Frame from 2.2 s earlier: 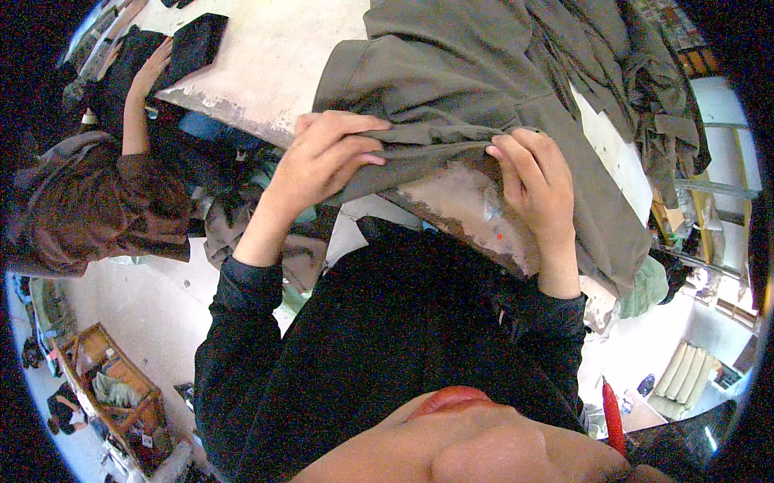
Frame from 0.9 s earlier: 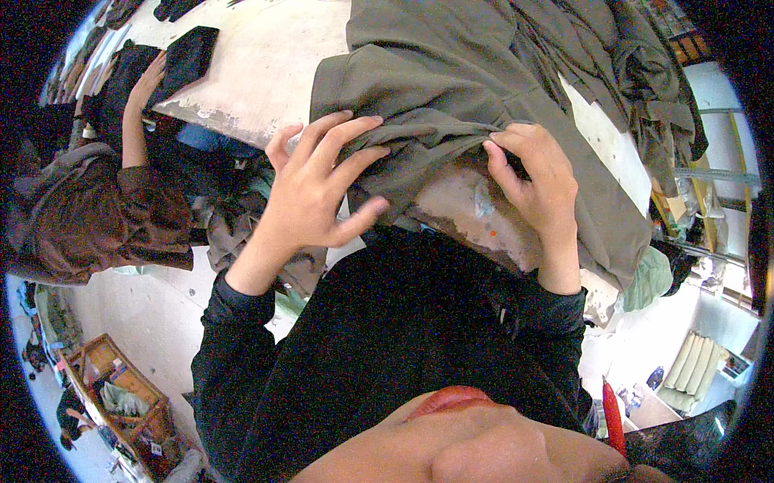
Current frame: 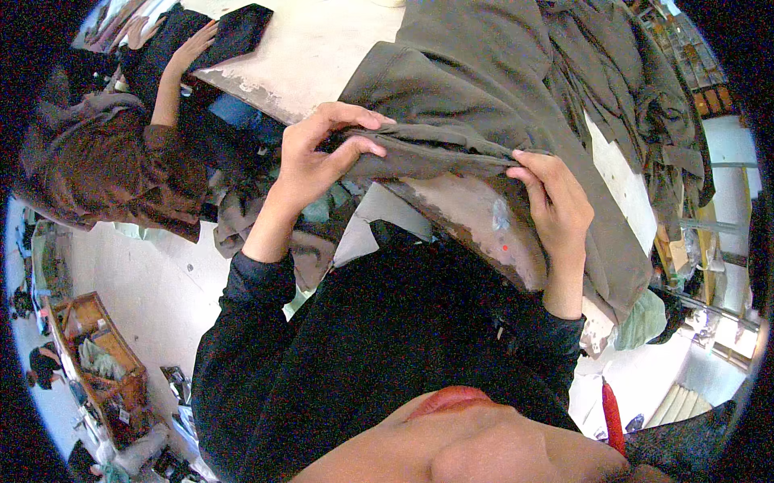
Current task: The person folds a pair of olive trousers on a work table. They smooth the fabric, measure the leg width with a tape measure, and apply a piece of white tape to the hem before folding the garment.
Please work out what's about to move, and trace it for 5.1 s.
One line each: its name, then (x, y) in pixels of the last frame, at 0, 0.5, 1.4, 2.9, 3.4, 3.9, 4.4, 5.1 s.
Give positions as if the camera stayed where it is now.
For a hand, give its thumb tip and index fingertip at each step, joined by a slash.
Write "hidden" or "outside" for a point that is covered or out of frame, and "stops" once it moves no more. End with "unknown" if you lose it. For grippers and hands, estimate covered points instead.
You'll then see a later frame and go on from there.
olive trousers: (502, 127) (499, 130) (494, 130) (495, 146) (494, 147) (491, 148) (493, 149) (499, 142)
left hand: (364, 136)/(365, 114) (388, 167)/(382, 126) (365, 175)/(385, 165) (312, 107)/(314, 105) (413, 186)/(413, 153) (425, 168)/(423, 158) (356, 177)/(384, 179) (353, 151)/(373, 147)
right hand: (518, 168)/(517, 153) (512, 166)/(518, 155) (510, 162)/(516, 151) (485, 190)/(491, 183) (484, 191)/(491, 176) (486, 192)/(489, 176) (496, 186)/(501, 168) (498, 185)/(505, 167)

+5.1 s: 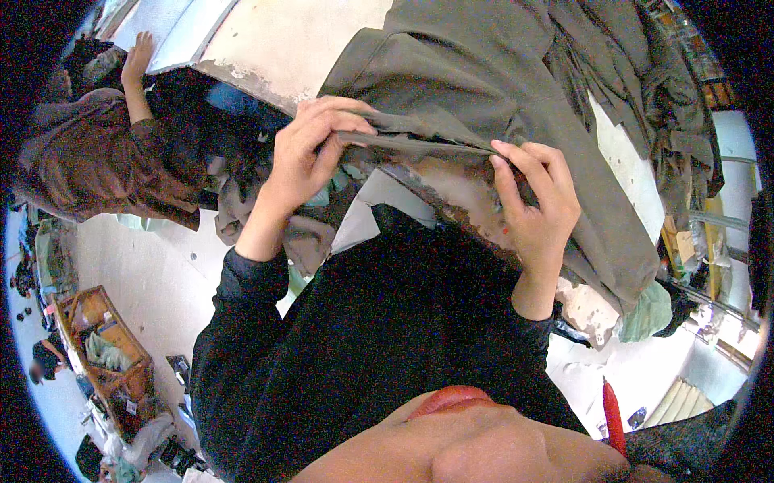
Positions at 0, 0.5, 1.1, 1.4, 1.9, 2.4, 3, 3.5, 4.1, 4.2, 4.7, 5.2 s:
olive trousers: (496, 118) (498, 115) (495, 113) (490, 115) (491, 115) (496, 121) (488, 122) (481, 120) (501, 160) (496, 168) (522, 172) (553, 192)
left hand: (342, 131)/(362, 126) (353, 107)/(363, 87) (400, 152)/(405, 120) (403, 145)/(407, 128) (383, 130)/(408, 114) (369, 135)/(393, 121) (348, 137)/(356, 111) (332, 141)/(355, 119) (452, 185)/(477, 146) (455, 187)/(471, 128) (399, 102)/(408, 57) (556, 180)/(560, 167)
right hand: (496, 164)/(502, 144) (502, 161)/(506, 144) (493, 159)/(493, 142) (488, 163)/(491, 148) (480, 163)/(487, 142) (480, 172)/(491, 167) (498, 173)/(499, 154) (486, 180)/(490, 167) (538, 216)/(565, 187) (558, 231)/(587, 213) (594, 285)/(612, 287) (590, 262)/(599, 263)

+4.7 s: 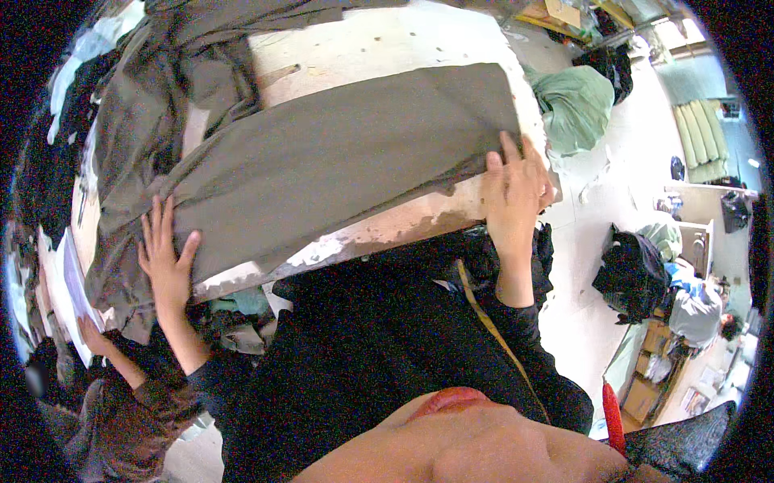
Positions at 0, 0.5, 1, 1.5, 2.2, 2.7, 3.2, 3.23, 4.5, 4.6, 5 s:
olive trousers: (302, 169) (322, 165) (286, 176) (283, 188) (262, 193) (261, 195) (230, 187) (228, 186) (293, 199) (287, 204) (240, 236)
left hand: (198, 227)/(169, 195) (278, 183)/(306, 137) (308, 173)/(297, 152) (298, 171)/(292, 147) (317, 182)/(295, 153) (306, 180)/(292, 159) (101, 225)/(121, 207) (79, 251)/(92, 229) (178, 301)/(176, 267) (200, 331)/(188, 291) (134, 345)/(141, 327)
right hand: (485, 159)/(509, 136) (438, 159)/(449, 150) (478, 171)/(488, 166) (503, 157)/(531, 157) (341, 274)/(328, 267) (370, 229)/(352, 198) (581, 75)/(589, 56) (596, 64)/(607, 53) (452, 121)/(440, 89) (450, 147)/(436, 97) (511, 87)/(492, 82)

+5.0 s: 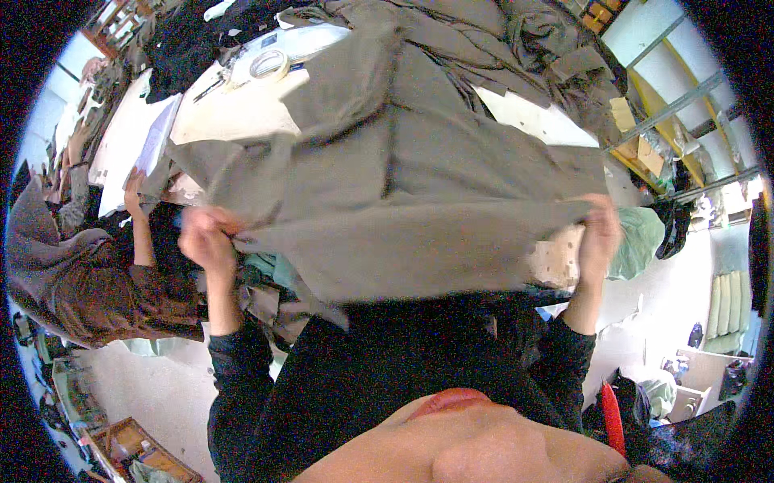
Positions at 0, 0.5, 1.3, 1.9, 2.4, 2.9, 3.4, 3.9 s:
olive trousers: (393, 187) (416, 190) (385, 197) (382, 192) (389, 178) (404, 181) (415, 192) (414, 192)
left hand: (206, 210)/(222, 204) (273, 141)/(277, 136) (351, 208)/(313, 161) (345, 210)/(315, 170) (301, 171)/(301, 142) (345, 188)/(332, 153) (449, 170)/(459, 150) (421, 172)/(433, 143)
right hand: (594, 193)/(583, 186) (597, 181)/(598, 181) (418, 221)/(424, 160) (391, 196)/(412, 126) (354, 172)/(351, 136) (551, 195)/(569, 169) (586, 230)/(594, 210) (590, 241)/(596, 229)

